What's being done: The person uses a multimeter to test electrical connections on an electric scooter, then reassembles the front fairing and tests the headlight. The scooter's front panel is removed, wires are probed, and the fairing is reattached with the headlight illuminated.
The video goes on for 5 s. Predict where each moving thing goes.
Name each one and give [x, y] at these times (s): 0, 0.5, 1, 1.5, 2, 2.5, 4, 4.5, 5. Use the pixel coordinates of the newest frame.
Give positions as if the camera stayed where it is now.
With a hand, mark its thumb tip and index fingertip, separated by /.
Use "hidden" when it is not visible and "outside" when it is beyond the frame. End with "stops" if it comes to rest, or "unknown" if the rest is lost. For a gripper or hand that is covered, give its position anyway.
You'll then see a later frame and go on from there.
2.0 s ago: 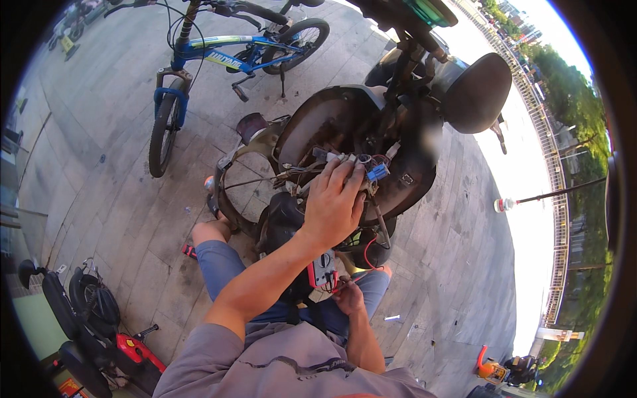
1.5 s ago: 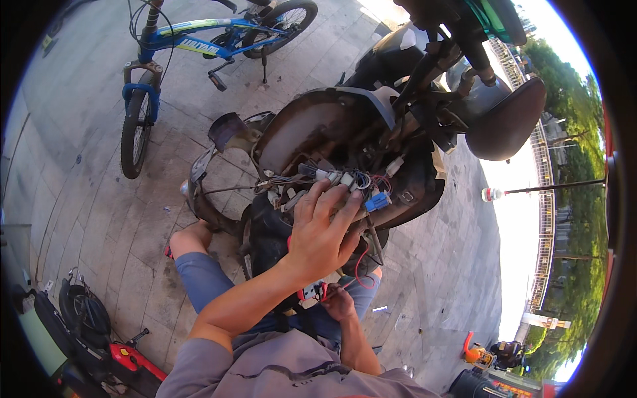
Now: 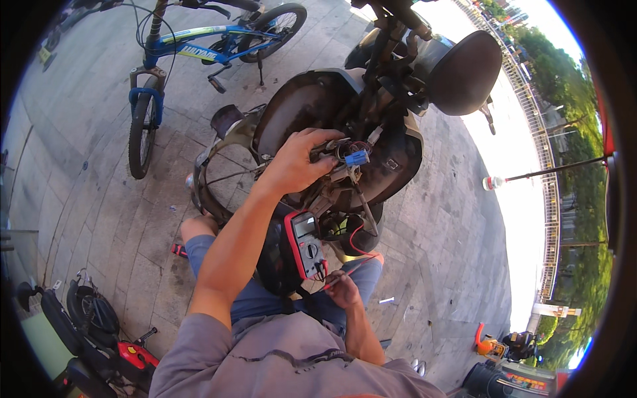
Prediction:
red multimeter test probe: [336, 280] [396, 257] [388, 232] [385, 230] [380, 238] hidden [400, 252] [410, 257] [443, 257]
black multimeter test probe: [327, 148] [327, 141] [326, 141] [322, 138] [319, 134] hidden hidden hidden hidden
left hand: [328, 159]/[337, 135] [332, 147]/[341, 136] [333, 145]/[342, 133] [326, 140]/[337, 129] [322, 136]/[333, 126] [306, 129]/[315, 118] outside unknown
right hand: [344, 276]/[334, 275] [402, 262]/[391, 251] [394, 227]/[392, 222] [386, 234]/[384, 221] [378, 241]/[381, 232] [357, 241]/[360, 232] [414, 254]/[413, 249] [427, 261]/[425, 255] [450, 264]/[454, 250]

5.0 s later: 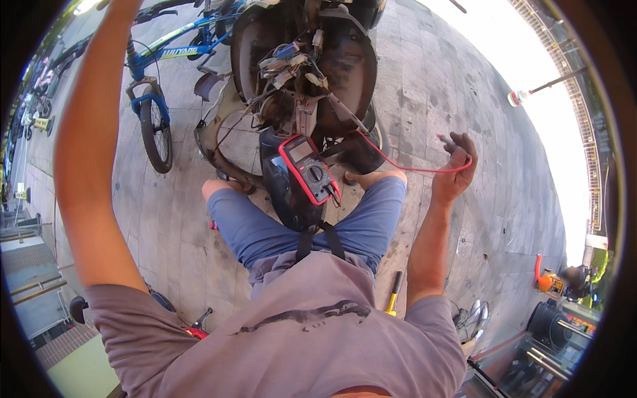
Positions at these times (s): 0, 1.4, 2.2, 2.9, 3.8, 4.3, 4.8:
red multimeter test probe: [451, 144] [364, 126] [392, 145] [355, 164] [394, 149] [393, 187] [429, 209]
black multimeter test probe: hidden [315, 87] [309, 104] [311, 194] [316, 174] [310, 174] [334, 166]
right hand: [461, 150]/[463, 135] [350, 126]/[356, 131] [375, 142]/[379, 135] [338, 186]/[326, 176] [384, 142]/[382, 125] [389, 168]/[389, 168] [444, 182]/[429, 175]

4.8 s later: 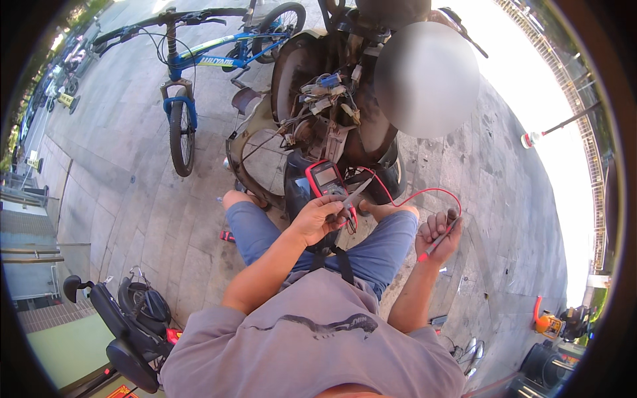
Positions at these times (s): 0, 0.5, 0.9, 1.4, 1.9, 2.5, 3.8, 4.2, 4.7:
red multimeter test probe: [438, 241] [358, 214] [370, 219] [381, 236] [377, 235] stops
black multimeter test probe: [355, 193] [353, 209] [370, 213] [380, 229] [375, 229] stops
left hand: [339, 205]/[344, 201] [349, 217]/[354, 210] [267, 201]/[277, 198] [258, 203]/[265, 201] [259, 202]/[267, 200] [254, 203]/[263, 200] unknown
right hand: [455, 216]/[442, 209] [369, 191]/[361, 190] [389, 200]/[379, 201] [390, 217]/[380, 216] [379, 215]/[375, 212] stops

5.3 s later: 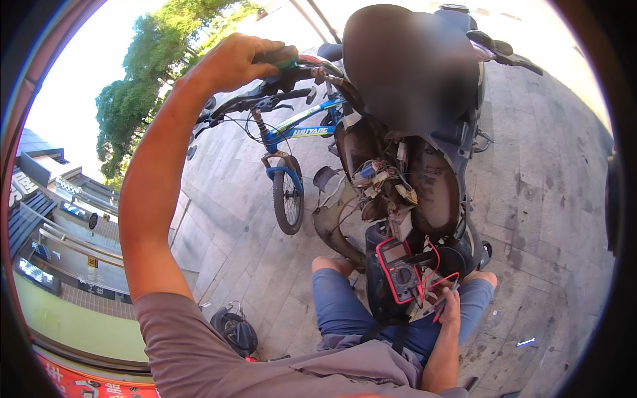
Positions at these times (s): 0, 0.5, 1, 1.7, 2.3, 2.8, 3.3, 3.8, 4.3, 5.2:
left hand: [271, 68]/[286, 45] [266, 63]/[288, 43] [266, 64]/[285, 44] [262, 62]/[291, 41] [280, 60]/[298, 43] [278, 53]/[295, 42] [267, 71]/[293, 44] [259, 69]/[287, 48] [297, 58]/[292, 51] [300, 50]/[286, 51]

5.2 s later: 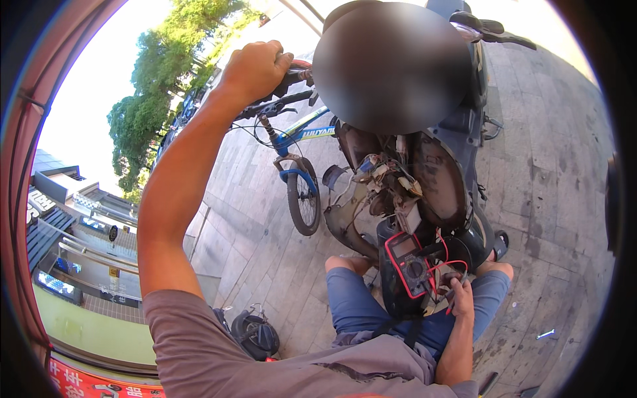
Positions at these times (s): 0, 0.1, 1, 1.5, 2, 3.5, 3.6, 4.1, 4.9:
left hand: [289, 55]/[277, 58] [290, 53]/[277, 58] [263, 45]/[270, 50] [260, 49]/[269, 54] [265, 51]/[273, 55] [272, 43]/[275, 49] [273, 46]/[276, 49] [281, 54]/[277, 54] [280, 55]/[282, 55]

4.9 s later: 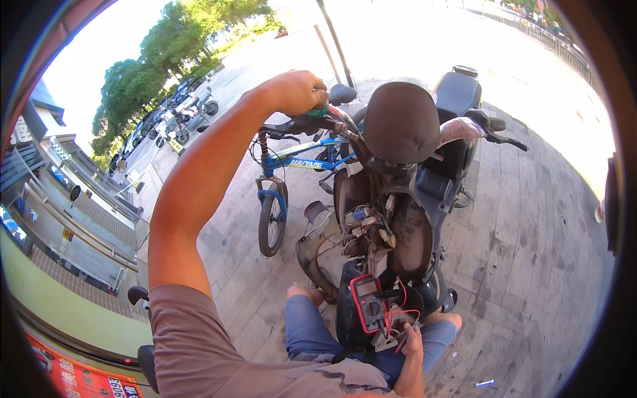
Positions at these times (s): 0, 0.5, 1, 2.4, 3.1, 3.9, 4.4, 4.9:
left hand: [323, 97]/[321, 95] [323, 110]/[322, 92] [325, 108]/[322, 92] [324, 112]/[315, 84] [327, 110]/[332, 91] [318, 84]/[324, 85] [326, 86]/[327, 86] [340, 100]/[331, 100]

